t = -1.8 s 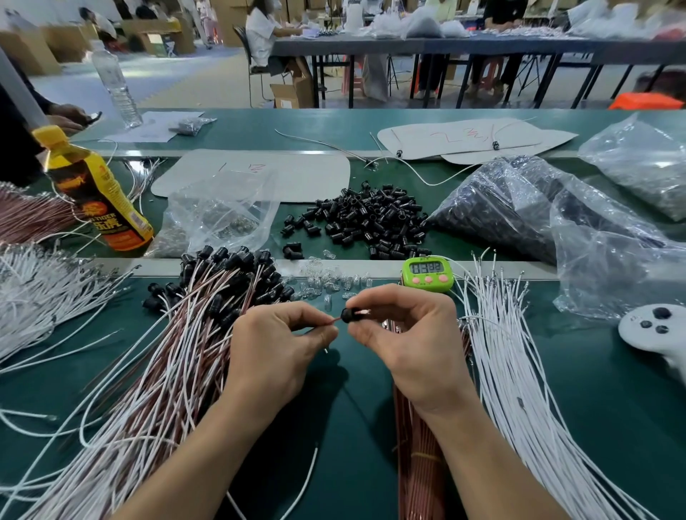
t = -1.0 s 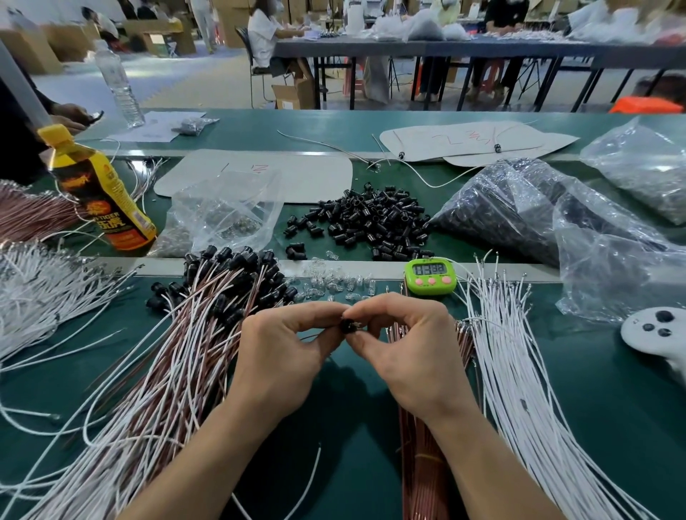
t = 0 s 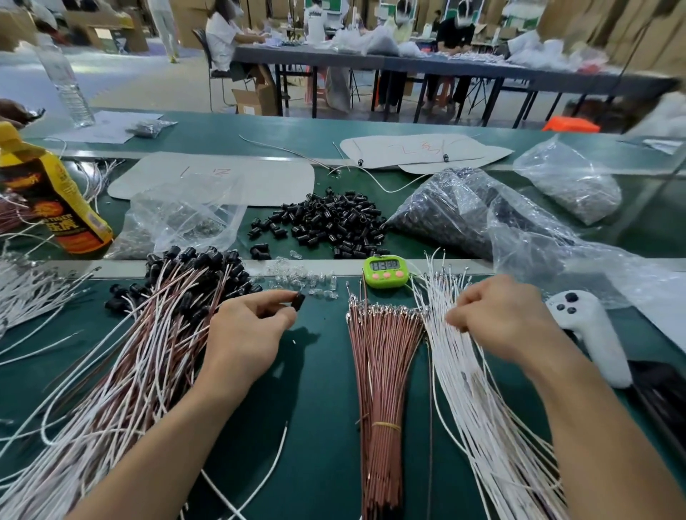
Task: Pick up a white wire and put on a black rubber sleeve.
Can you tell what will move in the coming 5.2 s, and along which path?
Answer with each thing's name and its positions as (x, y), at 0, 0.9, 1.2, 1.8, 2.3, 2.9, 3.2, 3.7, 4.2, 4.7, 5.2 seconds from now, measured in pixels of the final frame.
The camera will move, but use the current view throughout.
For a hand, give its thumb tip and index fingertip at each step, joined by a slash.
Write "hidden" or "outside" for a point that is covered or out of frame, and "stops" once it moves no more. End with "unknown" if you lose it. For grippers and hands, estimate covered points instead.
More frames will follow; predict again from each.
black rubber sleeve: (297, 301) (292, 292) (298, 295) (293, 290) (280, 289) (304, 307) (304, 307) (304, 310) (306, 310) (306, 302) (307, 308)
white wire: (437, 397) (393, 321) (360, 256) (331, 308) (341, 315) (395, 235) (419, 240) (423, 248) (426, 250) (438, 276) (406, 278)
left hand: (295, 308)/(300, 294) (299, 303)/(296, 280) (301, 307)/(307, 288) (296, 302)/(300, 289) (283, 298)/(283, 288) (302, 317)/(311, 306) (304, 317)/(315, 300) (306, 321)/(314, 305) (309, 322)/(312, 301) (310, 318)/(312, 297) (321, 320)/(314, 293)
right hand: (449, 320)/(462, 332) (389, 208)/(385, 227) (370, 201)/(363, 205) (334, 238)/(341, 243) (318, 367)/(334, 352) (359, 286)/(363, 282) (362, 278)/(364, 275) (357, 280)/(358, 278) (351, 287)/(352, 287) (349, 287)/(354, 293) (311, 313)/(313, 297)

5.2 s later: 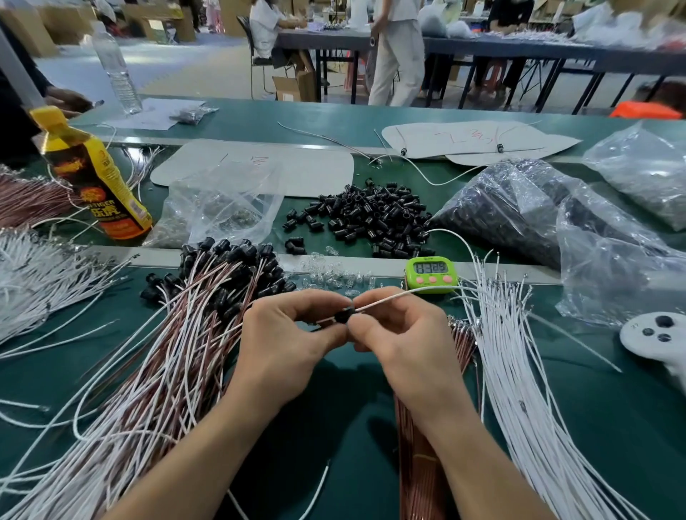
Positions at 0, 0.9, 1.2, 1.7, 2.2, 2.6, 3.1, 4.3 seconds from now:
black rubber sleeve: (344, 315) (449, 279) (428, 292) (384, 303) (341, 313) (347, 316) (335, 329) (339, 321)
copper-brown wire: (322, 325) (365, 329) (389, 373) (368, 417) (377, 411) (386, 413) (392, 430) (386, 437)
white wire: (461, 288) (342, 282) (344, 387) (352, 419) (339, 409) (349, 414) (348, 429) (361, 447)
left hand: (358, 328)/(352, 299) (221, 283)/(206, 221) (259, 291)/(279, 270) (361, 325)/(348, 315) (337, 312)/(337, 299) (342, 302)/(340, 293) (308, 279)/(306, 284) (311, 279)/(317, 277)
right hand: (349, 321)/(351, 304) (460, 275)/(447, 271) (432, 281)/(417, 284) (358, 308)/(347, 308) (351, 332)/(336, 332) (353, 324)/(343, 319) (347, 333)/(329, 331) (356, 322)/(332, 315)

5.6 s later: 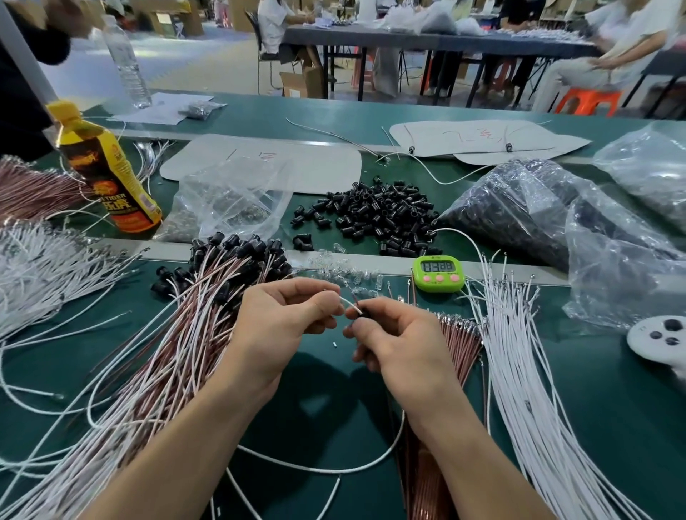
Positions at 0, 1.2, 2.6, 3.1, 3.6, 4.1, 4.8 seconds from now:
black rubber sleeve: (362, 315) (353, 323) (355, 311) (352, 309) (351, 302) (351, 306) (348, 307)
copper-brown wire: (401, 445) (398, 443) (399, 451) (389, 424) (387, 424) (387, 425) (397, 436)
white wire: (377, 461) (381, 472) (384, 476) (385, 468) (384, 466) (384, 467) (390, 467)
left hand: (337, 299)/(343, 291) (336, 298)/(342, 295) (368, 327)/(357, 307) (352, 310)/(356, 299) (350, 305)/(355, 294) (352, 308)/(355, 294) (345, 297)/(345, 288)
right hand: (347, 323)/(340, 308) (342, 327)/(341, 312) (339, 324)/(356, 310) (340, 321)/(345, 329) (337, 322)/(342, 329) (335, 320)/(342, 332) (337, 323)/(343, 319)

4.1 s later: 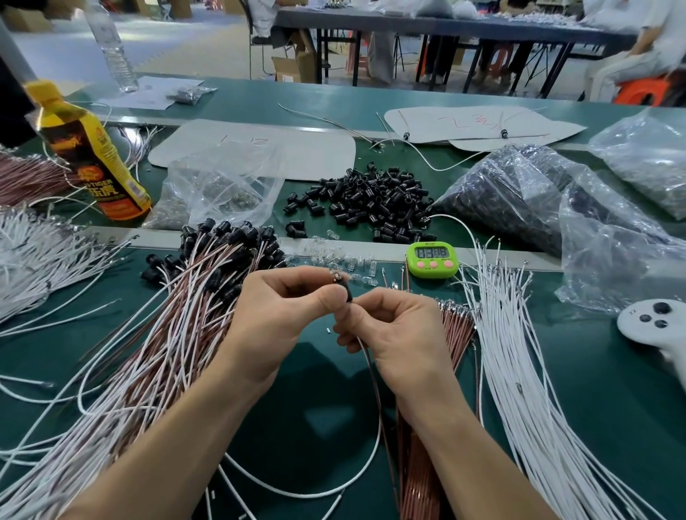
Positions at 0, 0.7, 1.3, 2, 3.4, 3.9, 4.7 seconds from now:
black rubber sleeve: (344, 291) (341, 292) (336, 291) hidden (332, 316) (343, 338) (339, 348)
copper-brown wire: (379, 407) (390, 419) (389, 425) (376, 438) (372, 430) (358, 445) (354, 454)
white wire: (376, 448) (382, 449) (381, 446) (373, 454) (365, 441) (355, 451) (351, 459)
small clear plastic cap: hidden hidden hidden hidden hidden (364, 289) (362, 303)
left hand: (345, 292)/(348, 279) (338, 282)/(338, 273) (333, 279)/(334, 273) (334, 284)/(336, 286) (330, 287)/(330, 284) (353, 310)/(360, 307) (360, 317)/(364, 305)
right hand: (327, 305)/(335, 317) (330, 308)/(336, 304) (328, 314)/(326, 315) (325, 313)/(322, 305) (372, 277)/(362, 277) (367, 292)/(374, 287) (365, 299)/(373, 305)

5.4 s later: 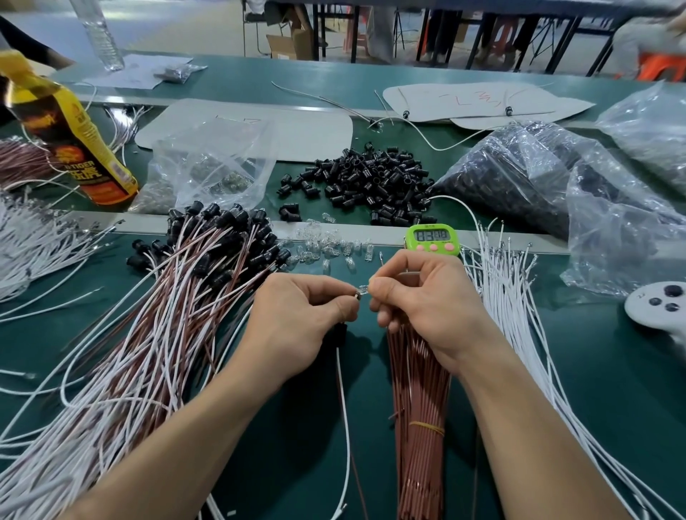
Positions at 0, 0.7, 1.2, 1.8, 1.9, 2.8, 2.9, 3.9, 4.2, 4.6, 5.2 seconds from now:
copper-brown wire: (343, 413) (341, 413) (342, 415) (336, 417) (341, 417) (351, 447) (350, 447) (346, 419) (348, 426) (344, 429) (341, 429)
small clear plastic cap: (362, 289) (363, 292) (362, 294) (357, 298) (359, 286) (353, 275) (349, 274) (342, 273) (346, 278) (348, 284) (349, 283)
left hand: (356, 305)/(362, 300) (358, 307)/(362, 295) (353, 302)/(363, 298) (352, 305)/(368, 296) (352, 303)/(362, 297) (353, 291)/(356, 281) (346, 289)/(351, 278) (343, 281)/(342, 274) (345, 289)/(348, 277) (348, 295)/(352, 281) (348, 293)/(350, 279)
right hand: (367, 285)/(374, 291) (367, 285)/(371, 292) (365, 286)/(369, 295) (358, 284)/(362, 292) (365, 274)/(359, 283) (349, 285)/(350, 297) (347, 279)/(348, 294) (341, 276)/(342, 286) (341, 287)/(344, 292) (344, 293)/(344, 299) (346, 294)/(346, 296)

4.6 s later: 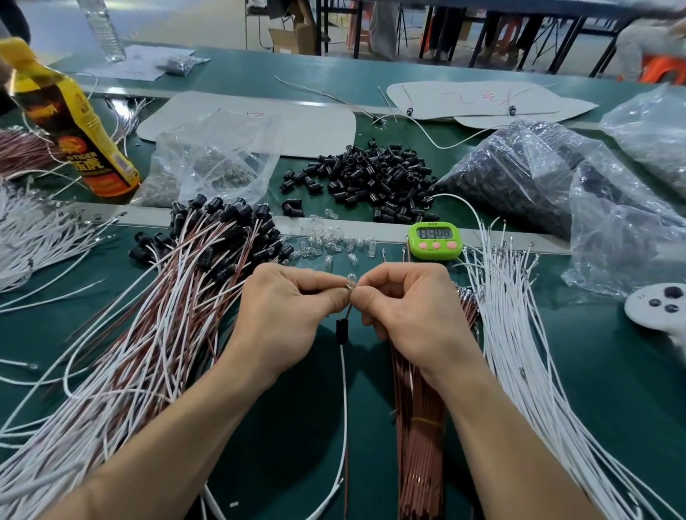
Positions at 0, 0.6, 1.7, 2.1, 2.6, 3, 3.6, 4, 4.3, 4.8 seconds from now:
black rubber sleeve: (342, 331) (340, 327) (340, 334) (343, 345) (337, 355) (335, 348) (340, 340) (336, 341) (334, 340) (328, 335)
copper-brown wire: (346, 423) (343, 424) (343, 427) (345, 434) (341, 434) (334, 424) (336, 421) (334, 420) (334, 414) (327, 410)
white wire: (345, 445) (341, 442) (343, 448) (345, 458) (345, 467) (341, 463) (341, 453) (339, 453) (340, 452) (335, 448)
small clear plastic cap: (352, 280) (353, 279) (353, 285) (354, 292) (354, 301) (361, 295) (367, 288) (369, 285) (370, 280) (366, 280)
left hand: (352, 291)/(356, 277) (352, 289)/(354, 276) (348, 299)/(359, 290) (351, 308)/(358, 300) (354, 326)/(357, 323) (348, 316)/(355, 316) (356, 306)/(361, 304) (355, 305)/(357, 310) (351, 303)/(358, 302) (348, 293)/(355, 297)
right hand: (348, 289)/(348, 295) (349, 290)/(350, 292) (347, 296)/(352, 304) (351, 306)/(358, 296) (352, 315)/(347, 286) (351, 308)/(352, 299) (359, 298)/(355, 291) (359, 296)/(359, 289) (359, 293)/(356, 285) (371, 270)/(355, 274)

